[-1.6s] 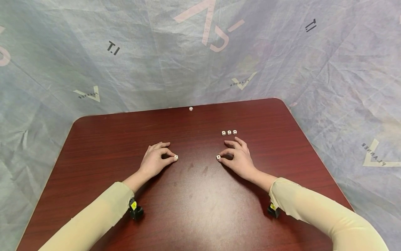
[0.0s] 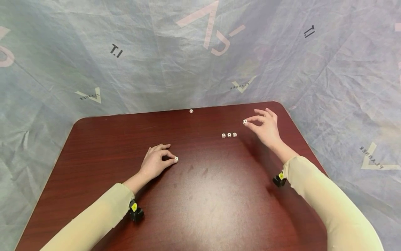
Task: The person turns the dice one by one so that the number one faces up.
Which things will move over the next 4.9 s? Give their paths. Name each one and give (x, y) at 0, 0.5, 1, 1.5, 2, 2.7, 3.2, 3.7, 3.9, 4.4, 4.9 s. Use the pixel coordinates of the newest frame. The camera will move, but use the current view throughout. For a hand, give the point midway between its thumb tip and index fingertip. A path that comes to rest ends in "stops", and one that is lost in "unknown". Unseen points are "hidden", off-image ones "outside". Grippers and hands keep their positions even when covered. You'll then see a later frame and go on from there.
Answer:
small white die: (245, 122) (243, 125) (240, 133) stops
right hand: (247, 123) (245, 126) (242, 133) unknown

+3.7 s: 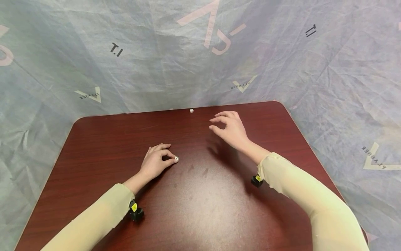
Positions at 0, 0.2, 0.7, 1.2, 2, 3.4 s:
right hand: (211, 124) (206, 119) (201, 114) (197, 113) (193, 110) (192, 110)

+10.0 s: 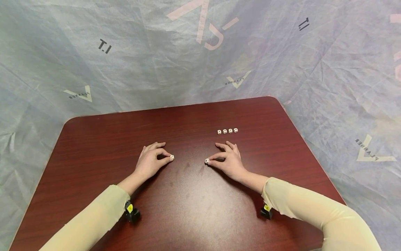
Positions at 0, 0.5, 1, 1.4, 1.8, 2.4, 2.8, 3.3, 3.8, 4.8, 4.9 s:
small white die: (207, 161) (207, 162) (208, 162) (208, 162) (209, 162) (209, 162) (209, 162) (213, 158) (233, 132) (244, 125) (244, 126)
right hand: (209, 163) (209, 164) (211, 163) (211, 163) (212, 163) (210, 163) (210, 163) (214, 159) (234, 134) (246, 126) (245, 126)

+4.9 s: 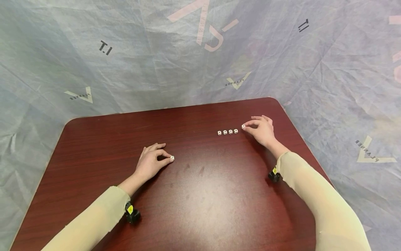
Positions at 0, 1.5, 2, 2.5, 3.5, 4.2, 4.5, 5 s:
small white die: (172, 158) (172, 159) (172, 158) (174, 157) (192, 153) stops
left hand: (172, 160) (172, 160) (172, 160) (174, 158) (192, 154) stops

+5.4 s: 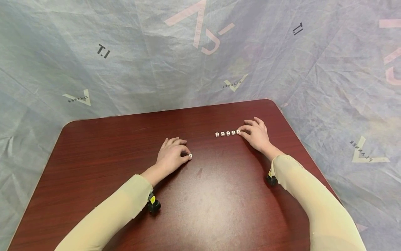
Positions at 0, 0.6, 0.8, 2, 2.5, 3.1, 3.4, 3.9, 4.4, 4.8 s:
small white die: (190, 156) (189, 147) (189, 145) (191, 155) stops
left hand: (191, 157) (190, 148) (188, 146) (191, 156) (189, 156) (185, 155) (187, 156) stops

